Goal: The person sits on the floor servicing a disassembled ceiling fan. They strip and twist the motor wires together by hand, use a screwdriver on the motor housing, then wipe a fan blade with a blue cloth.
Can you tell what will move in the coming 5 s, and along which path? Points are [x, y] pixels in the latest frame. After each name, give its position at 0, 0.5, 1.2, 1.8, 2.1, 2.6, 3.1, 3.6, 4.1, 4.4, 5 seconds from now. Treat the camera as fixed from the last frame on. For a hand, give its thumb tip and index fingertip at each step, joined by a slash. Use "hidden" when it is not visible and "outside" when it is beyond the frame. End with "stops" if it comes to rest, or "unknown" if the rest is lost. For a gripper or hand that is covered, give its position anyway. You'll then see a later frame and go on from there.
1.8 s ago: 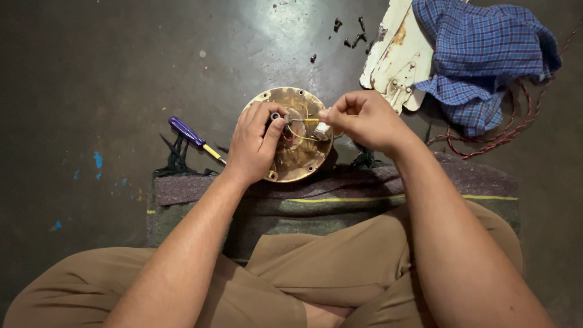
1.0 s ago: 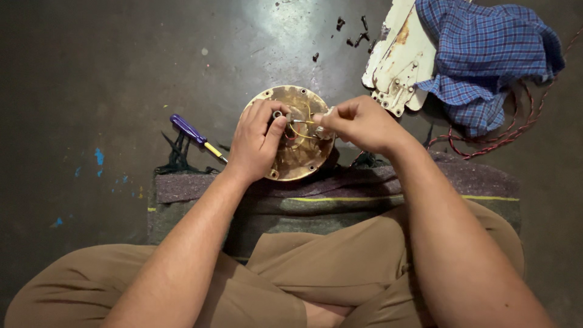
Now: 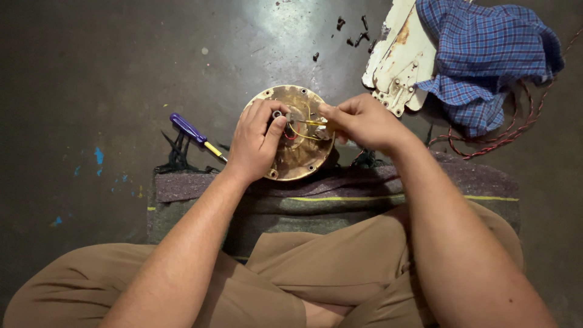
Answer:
yellow-handled screwdriver: [321, 123] [321, 120] [326, 126] [323, 122] [322, 122] [323, 118] [324, 123] [323, 121] [320, 123] [322, 123] [314, 137]
right hand: [319, 113]/[332, 135] [321, 108]/[331, 130] [326, 115]/[330, 137] [332, 118]/[334, 132] [329, 121]/[332, 126] [330, 126]/[332, 115] [321, 117]/[332, 134] [322, 114]/[335, 132] [319, 120]/[330, 145] [324, 131]/[330, 128] [317, 139]/[327, 141]

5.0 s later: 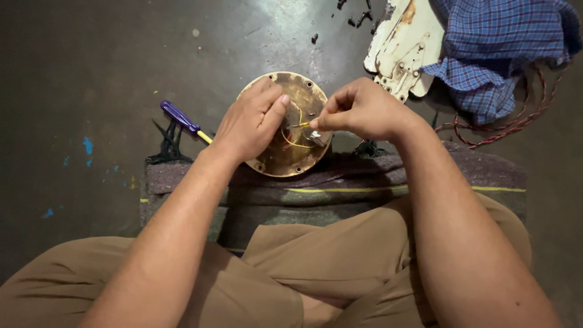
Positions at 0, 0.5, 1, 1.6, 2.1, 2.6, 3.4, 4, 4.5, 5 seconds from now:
yellow-handled screwdriver: [312, 124] [332, 86] [331, 65] [323, 74] [349, 58] [341, 91] [328, 120] stops
left hand: [285, 99]/[282, 104] [279, 123]/[276, 103] [283, 117]/[275, 105] [287, 115]/[279, 104] [272, 123]/[287, 108] [271, 123]/[284, 110] [285, 114]/[284, 99] [284, 113]/[284, 98] [280, 123]/[280, 103] [283, 120]/[283, 102]
right hand: [316, 127]/[327, 129] [337, 83]/[337, 76] [344, 28]/[339, 41] [332, 42]/[327, 56] [361, 23]/[362, 47] [354, 96]/[351, 85] [341, 124]/[333, 114] stops

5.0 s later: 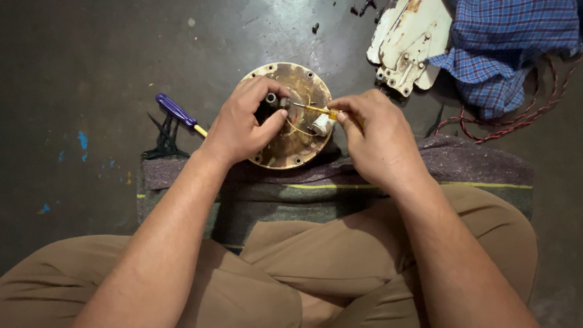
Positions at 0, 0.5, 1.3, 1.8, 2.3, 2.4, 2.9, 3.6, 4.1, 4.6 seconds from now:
yellow-handled screwdriver: [329, 113] [328, 112] [328, 111] [329, 113] [327, 114] [323, 113] [319, 109] stops
right hand: [343, 119]/[332, 107] [338, 118]/[328, 105] [338, 114]/[333, 105] [339, 114]/[333, 107] [336, 115]/[330, 109] [331, 118]/[329, 109] [323, 116]/[326, 112] [320, 106]/[325, 116] [322, 97]/[337, 121] [318, 101]/[333, 124]

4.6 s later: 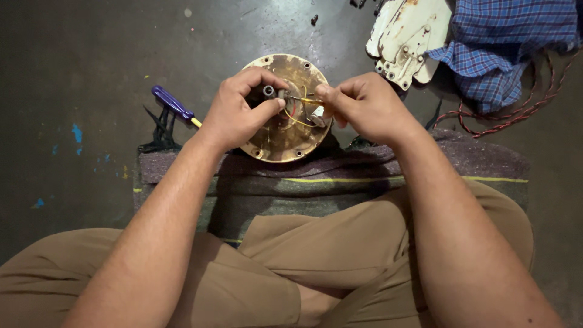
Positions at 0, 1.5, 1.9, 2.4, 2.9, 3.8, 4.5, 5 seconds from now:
left hand: [279, 104]/[282, 90] [274, 87]/[281, 92] [276, 86]/[282, 92] [277, 86]/[283, 92] [277, 86]/[283, 91] [276, 77]/[281, 87] stops
right hand: [317, 94]/[332, 117] [317, 104]/[328, 113] [317, 111]/[331, 111] [320, 109]/[332, 115] [318, 102]/[335, 118] [320, 99]/[331, 112] [317, 104]/[331, 109] [318, 105]/[331, 111]

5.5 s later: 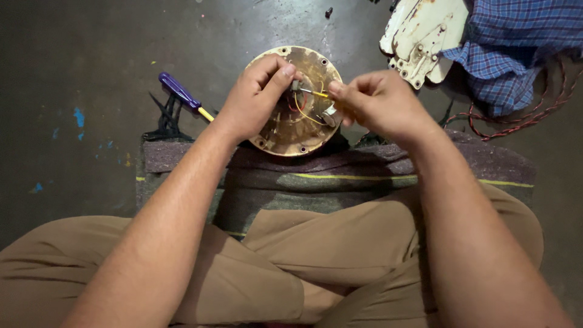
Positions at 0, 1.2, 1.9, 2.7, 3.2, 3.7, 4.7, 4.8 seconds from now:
yellow-handled screwdriver: [327, 96] [327, 95] [330, 101] [333, 93] [328, 85] [330, 85] [340, 75] [341, 73]
left hand: [291, 69]/[295, 80] [291, 69]/[294, 80] [292, 71]/[299, 81] [295, 70]/[298, 79] [294, 106]/[278, 92] [299, 109]/[288, 103] [295, 100]/[282, 97] [293, 97]/[281, 93]
right hand: [330, 89]/[340, 111] [331, 94]/[345, 108] [332, 85]/[337, 117] [342, 85]/[340, 115] [315, 114]/[330, 99] [316, 114]/[328, 98] [307, 100]/[328, 86] [304, 97]/[328, 83]

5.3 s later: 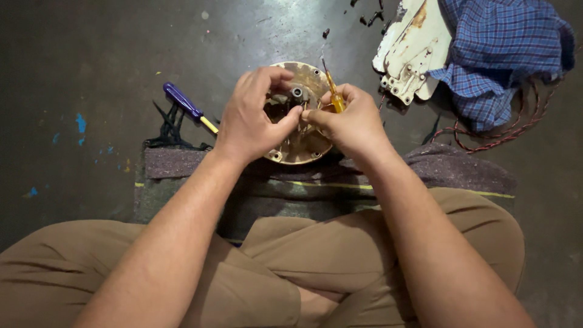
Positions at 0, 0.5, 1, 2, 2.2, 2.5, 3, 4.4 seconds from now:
yellow-handled screwdriver: [333, 91] [331, 89] [369, 85] [357, 88] [357, 86] [365, 71] [360, 60] [358, 138]
round fan motor housing: [293, 113] [293, 113] [293, 114] [291, 112] [292, 112] [287, 107] [281, 100] [296, 105]
white cylindrical capacitor: [334, 119] [334, 119] [334, 119] [334, 119] [334, 119] [334, 119] [334, 119] [325, 109]
left hand: [296, 109]/[286, 83] [300, 99]/[294, 88] [254, 92]/[242, 89] [255, 91]/[233, 82] [253, 92]/[234, 81] [223, 74]/[225, 84] [230, 61]/[243, 84] [257, 91]/[250, 103]
right hand: [308, 112]/[325, 103] [308, 112]/[325, 105] [360, 90]/[362, 94] [350, 91]/[342, 100] [350, 90]/[343, 99] [355, 76]/[349, 84] [350, 68]/[341, 72] [342, 109]/[357, 93]

